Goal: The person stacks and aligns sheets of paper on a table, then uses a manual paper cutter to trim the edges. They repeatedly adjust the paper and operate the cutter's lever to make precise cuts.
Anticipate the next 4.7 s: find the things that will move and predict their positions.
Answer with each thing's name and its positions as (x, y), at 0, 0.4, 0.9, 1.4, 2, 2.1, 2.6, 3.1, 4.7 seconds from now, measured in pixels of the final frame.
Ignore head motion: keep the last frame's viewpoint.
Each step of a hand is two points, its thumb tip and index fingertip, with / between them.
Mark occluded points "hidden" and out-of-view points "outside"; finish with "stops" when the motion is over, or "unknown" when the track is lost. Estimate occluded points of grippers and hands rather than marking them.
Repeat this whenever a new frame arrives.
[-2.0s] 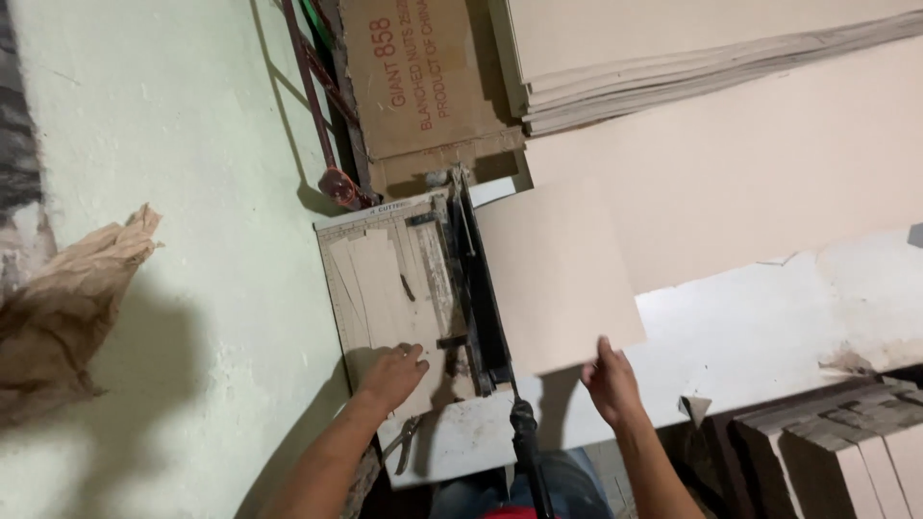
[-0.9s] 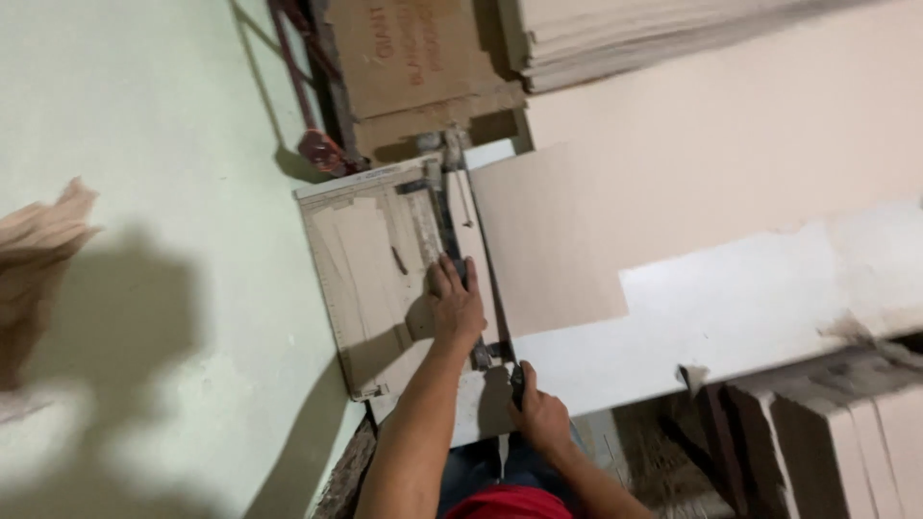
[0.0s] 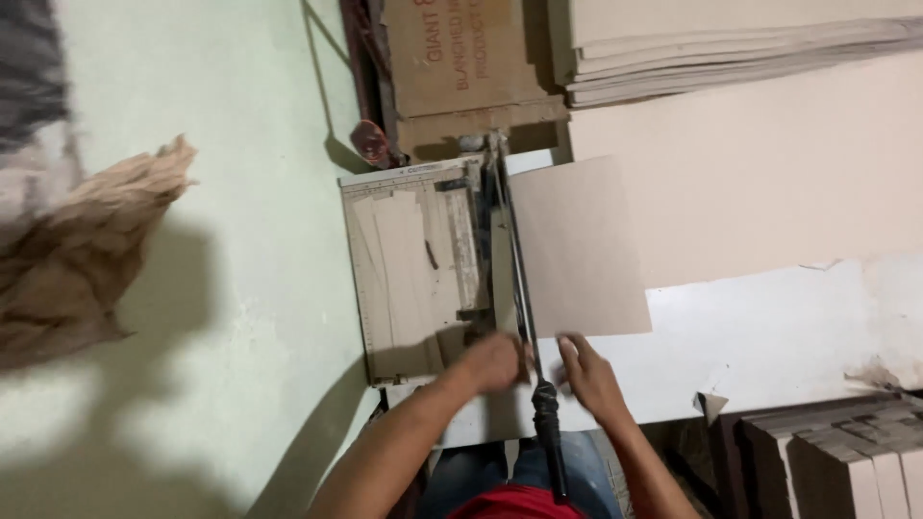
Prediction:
paper cutter blade lever with black handle: (538, 372) (538, 372) (538, 372) (538, 372) (526, 348) (530, 362) (533, 378) stops
short beige paperboard sheet: (580, 248) (581, 251) (577, 277) (555, 258) (563, 260) (563, 260) (567, 263) (544, 266) (553, 264)
beige paperboard strip: (503, 281) (394, 262) (399, 263) (399, 263) hidden hidden hidden hidden hidden
beige paperboard strip: hidden hidden hidden hidden (506, 269) (508, 263) (404, 268) (398, 267) hidden
left hand: (507, 363)/(497, 373) (423, 352)/(424, 356) (462, 336)/(465, 318) (508, 326)/(496, 268) (503, 328)/(494, 266) (504, 329)/(509, 271) (432, 361)/(433, 359) (504, 316)/(484, 280) (498, 368)/(496, 378)
right hand: (554, 349)/(552, 345) (518, 352)/(521, 338) (596, 345)/(592, 361) (552, 343)/(549, 370) (524, 421)/(541, 372) (522, 428)/(547, 375) (610, 331)/(613, 332) (583, 336)/(576, 337) (580, 343)/(600, 335)

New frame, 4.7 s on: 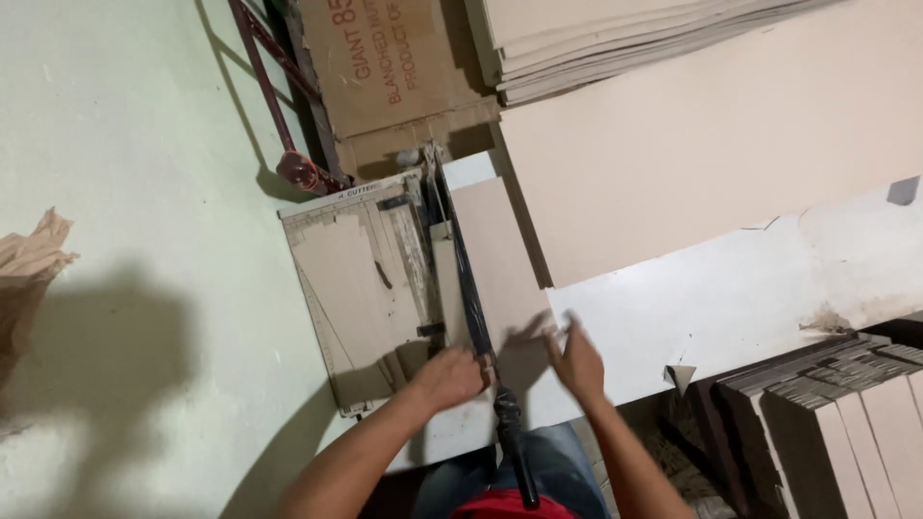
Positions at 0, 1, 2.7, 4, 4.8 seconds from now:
short beige paperboard sheet: (502, 267) (478, 267) (491, 251) (469, 265) (490, 268)
beige paperboard strip: (451, 288) (364, 295) (364, 295) hidden hidden
beige paperboard strip: hidden hidden (468, 301) (363, 296) (363, 296)
left hand: (468, 377)/(466, 387) (470, 336)/(449, 279) (503, 394)/(494, 398) (470, 336)/(452, 281) (476, 337)/(468, 281)
right hand: (540, 341)/(561, 329) (518, 325)/(527, 307) (505, 322)/(531, 296) (500, 311)/(506, 298) (495, 431)/(515, 377)

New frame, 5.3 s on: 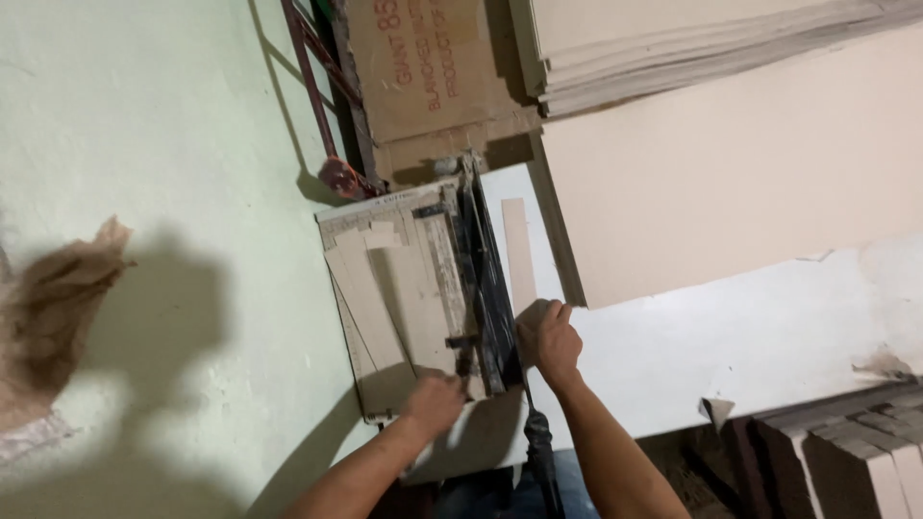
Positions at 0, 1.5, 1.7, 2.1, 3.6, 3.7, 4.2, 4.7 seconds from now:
paper cutter blade lever with black handle: (529, 401) (531, 396) (525, 375) (528, 396) stops
short beige paperboard sheet: (521, 267) (494, 288) (491, 286) (496, 292) (379, 290) (380, 286) (377, 289) hidden
left hand: (446, 400)/(451, 397) (500, 355)/(481, 290) (498, 356)/(484, 290) (503, 357)/(496, 298) (422, 304)/(361, 286) (410, 307)/(366, 282) (410, 313)/(355, 303) (425, 344)/(366, 324)
right hand: (518, 321)/(554, 308) (511, 468)/(546, 399) (527, 455)/(542, 398) (520, 470)/(552, 403) (647, 458)/(655, 419) (644, 457)/(654, 425) (646, 469)/(657, 439) (558, 422)/(562, 387)

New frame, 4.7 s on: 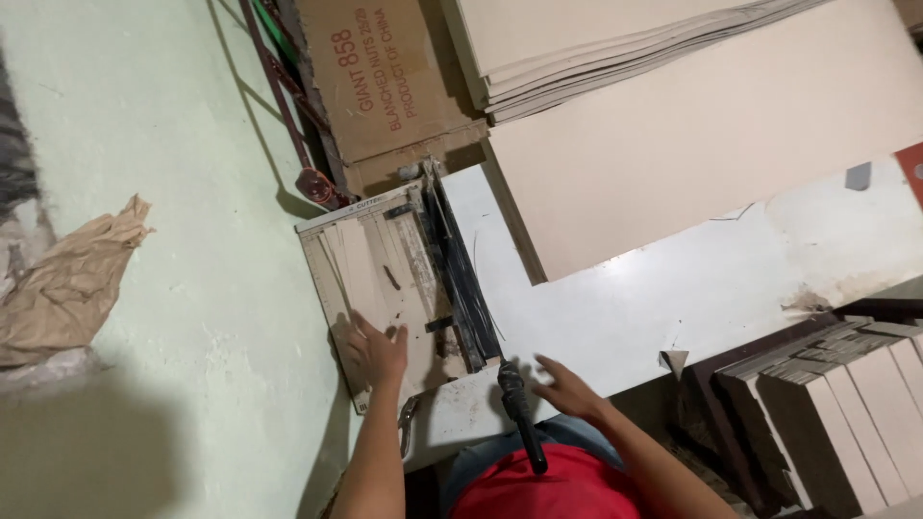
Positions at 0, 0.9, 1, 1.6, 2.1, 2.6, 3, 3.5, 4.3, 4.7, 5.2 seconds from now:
long beige paperboard sheet: (710, 130) (710, 130) (710, 130) (710, 130) (710, 130) (724, 127) (722, 123) (732, 122) (711, 212) (676, 227) (638, 205)
thin paperboard sliver: (483, 296) (486, 292) (479, 283) (516, 305) (548, 324) (575, 342) stops
left hand: (405, 327)/(350, 316) (432, 450)/(404, 420) (428, 461)/(400, 431) (438, 431)/(427, 411) (444, 399)/(433, 381) (573, 270)/(539, 261) (571, 271)/(552, 273) (587, 251)/(580, 260) (439, 410)/(438, 405) (452, 354)/(440, 339) (466, 313)/(449, 263)
right hand: (534, 385)/(536, 357) (516, 342)/(510, 324) (519, 338)/(514, 326) (634, 459)/(634, 462) (581, 365)/(588, 362) (620, 236)/(617, 241) (630, 241)/(646, 245) (636, 236)/(643, 251) (574, 331)/(573, 351) (537, 331)/(532, 348) (525, 314)/(524, 341)

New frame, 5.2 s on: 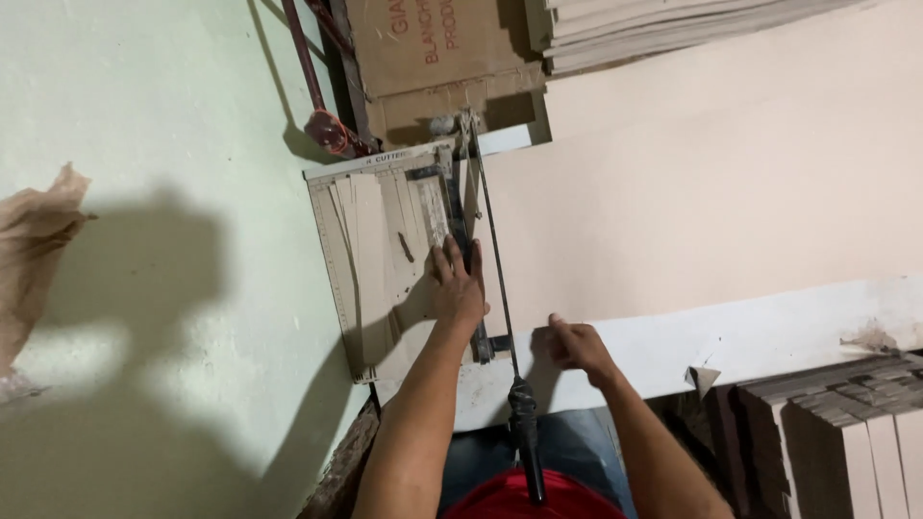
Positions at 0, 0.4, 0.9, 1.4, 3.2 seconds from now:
paper cutter blade lever with black handle: (515, 369) (516, 355) (514, 333) (515, 361) (515, 361)
long beige paperboard sheet: (714, 209) (726, 209) (742, 207) (757, 208) (757, 208)
beige paperboard strip: hidden hidden (482, 241) (415, 260) (374, 260)
left hand: (485, 304)/(474, 244) (482, 306)/(475, 242) (484, 306)/(476, 241) (455, 371)/(459, 362) (467, 352)/(463, 357)
right hand: (551, 314)/(544, 341) (507, 415)/(525, 366) (517, 410)/(526, 358) (614, 319)/(626, 325) (614, 311)/(644, 318)

